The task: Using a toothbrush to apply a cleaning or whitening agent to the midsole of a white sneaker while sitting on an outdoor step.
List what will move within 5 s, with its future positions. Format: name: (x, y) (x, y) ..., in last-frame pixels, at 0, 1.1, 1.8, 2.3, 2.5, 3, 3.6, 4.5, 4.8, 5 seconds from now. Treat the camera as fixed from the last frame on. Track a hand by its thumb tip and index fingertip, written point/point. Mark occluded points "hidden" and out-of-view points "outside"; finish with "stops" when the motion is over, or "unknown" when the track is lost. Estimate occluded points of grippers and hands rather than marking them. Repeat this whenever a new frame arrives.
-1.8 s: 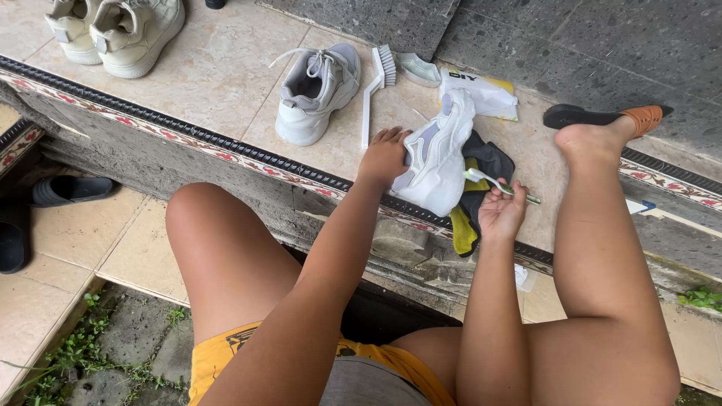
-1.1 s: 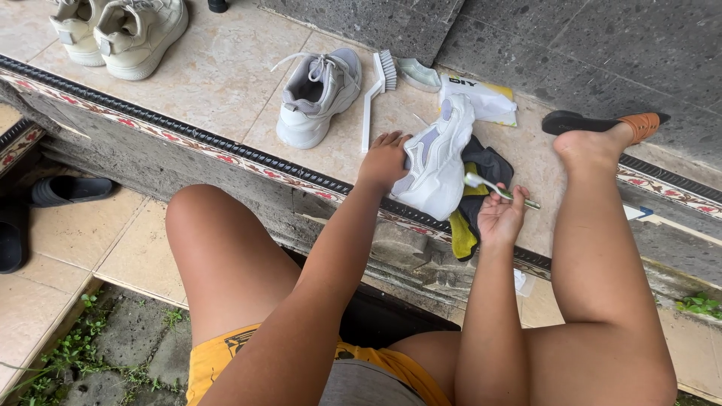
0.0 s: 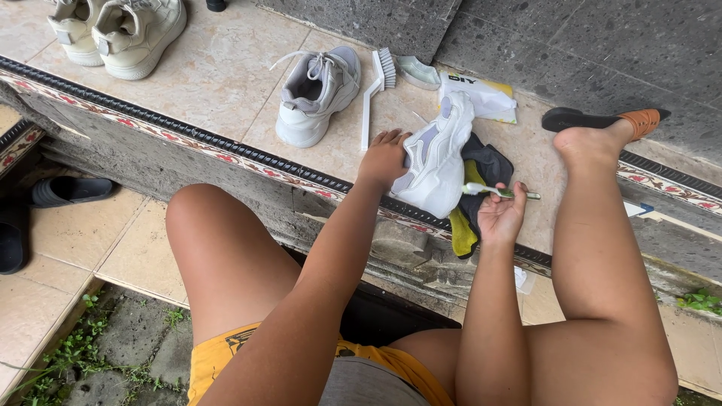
green and white toothbrush: (502, 193) (493, 180) (488, 185) (499, 182) (502, 178) (495, 180) (504, 174) (509, 180) stops

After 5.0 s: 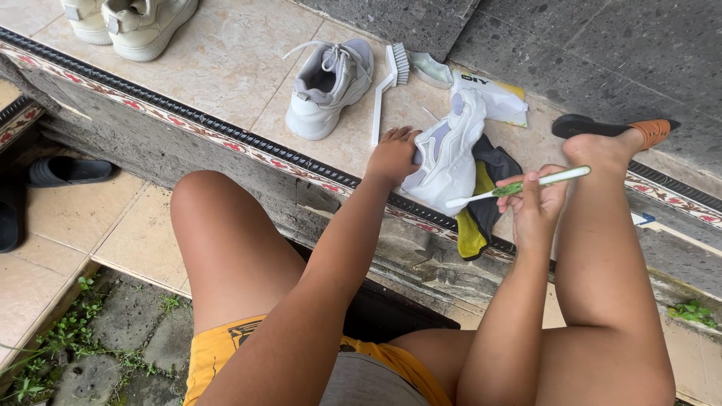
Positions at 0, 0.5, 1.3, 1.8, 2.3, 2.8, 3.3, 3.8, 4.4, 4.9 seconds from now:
green and white toothbrush: (518, 187) (525, 185) (500, 103) (510, 93) (588, 119) (549, 192) (539, 197) (531, 201) (530, 205) (524, 203)
white and lavender sneaker: (448, 157) (446, 156) (487, 195) (487, 198) (470, 179) (458, 167) (453, 163) stops
left hand: (418, 161)/(421, 131) (418, 163)/(420, 131) (466, 203)/(456, 174) (466, 204)/(454, 178) (446, 189)/(435, 157) (435, 179)/(427, 152) (427, 175)/(423, 149) stops
right hand: (665, 117)/(616, 110) (664, 118)/(614, 121) (503, 102)/(506, 99) (512, 93)/(516, 89) (608, 123)/(608, 119) (561, 186)/(563, 178) (553, 192)/(558, 181) (545, 194)/(548, 185) (549, 201)/(549, 194) (537, 195)/(545, 190)

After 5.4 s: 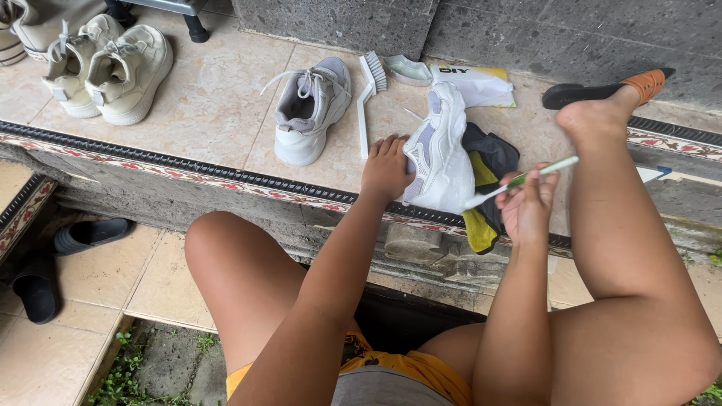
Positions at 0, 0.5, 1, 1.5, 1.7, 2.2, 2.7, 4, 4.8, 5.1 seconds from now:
green and white toothbrush: (521, 180) (573, 193) (503, 195) (499, 194) (491, 187) (559, 184) (529, 186) (511, 191) stops
right hand: (538, 173)/(538, 169) (577, 187)/(586, 197) (508, 184)/(504, 184) (502, 187)/(494, 184) (486, 177)/(483, 175) (588, 180)/(588, 168) (555, 162)/(531, 181) (535, 166)/(505, 186) stops

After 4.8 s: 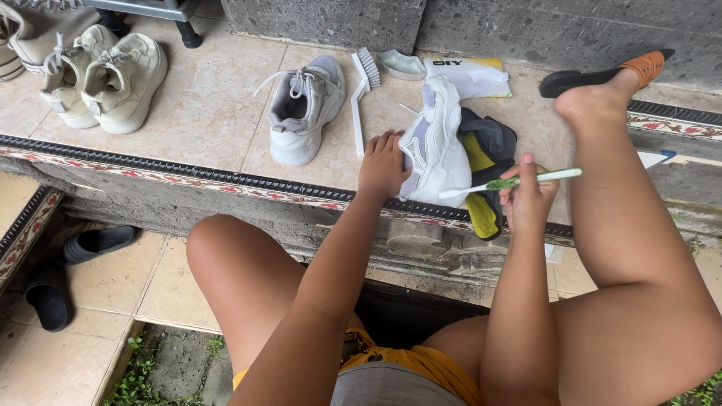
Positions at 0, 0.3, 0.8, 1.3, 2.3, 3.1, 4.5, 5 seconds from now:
green and white toothbrush: (510, 184) (511, 182) (501, 187) (506, 186) (485, 187) (521, 192) (539, 188) (525, 188)
right hand: (529, 154)/(503, 176) (528, 155)/(503, 176) (509, 158)/(492, 180) (517, 158)/(498, 177) (488, 163)/(477, 181) (530, 164)/(517, 182) (568, 164)/(536, 179) (535, 158)/(517, 178)

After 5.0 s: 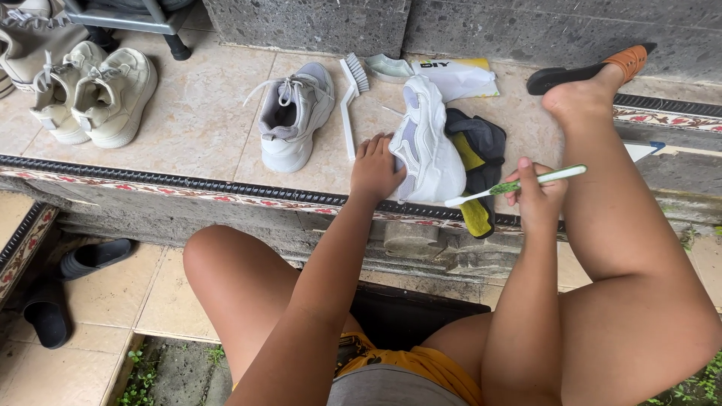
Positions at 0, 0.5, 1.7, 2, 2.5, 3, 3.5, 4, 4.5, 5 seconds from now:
green and white toothbrush: (514, 186) (518, 172) (484, 181) (471, 197) (465, 189) (470, 183) (480, 168) (490, 169) (480, 171) (487, 192)
left hand: (405, 164)/(392, 146) (397, 160)/(393, 143) (399, 165)/(394, 148) (401, 165)/(394, 147) (400, 164)/(394, 147) (401, 165)/(395, 147) (402, 166)/(394, 147) (400, 165)/(393, 147) (400, 166)/(394, 148) (390, 168)/(395, 149)
right hand: (522, 157)/(507, 177) (544, 164)/(524, 165) (509, 188)/(503, 182) (489, 208)/(474, 191) (480, 195)/(472, 183) (487, 194)/(476, 179) (495, 181)/(486, 163) (503, 185)/(498, 166) (495, 186)/(486, 169) (505, 203)/(491, 187)

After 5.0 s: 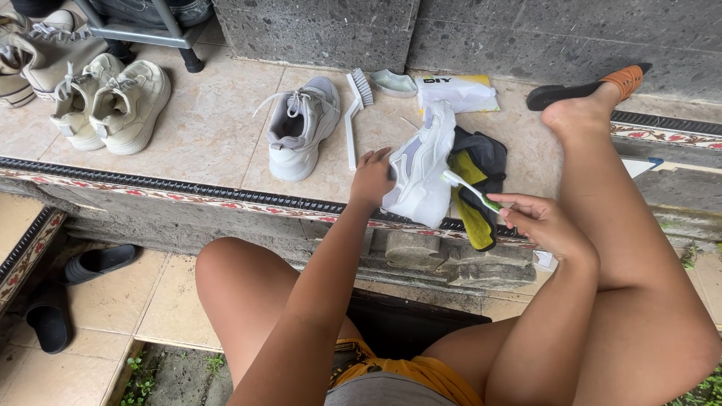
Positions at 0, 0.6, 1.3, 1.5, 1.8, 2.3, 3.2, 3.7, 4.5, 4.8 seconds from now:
green and white toothbrush: (486, 202) (487, 203) (478, 203) (470, 195) (465, 204) (460, 212) (462, 213) (466, 214) (477, 196) (468, 201)
right hand: (503, 212)/(490, 197) (505, 213)/(491, 198) (497, 214)/(483, 198) (488, 208)/(476, 192) (485, 215)/(471, 200) (479, 222)/(465, 208) (484, 223)/(471, 208) (487, 223)/(475, 209) (497, 208)/(485, 195) (488, 212)/(475, 197)

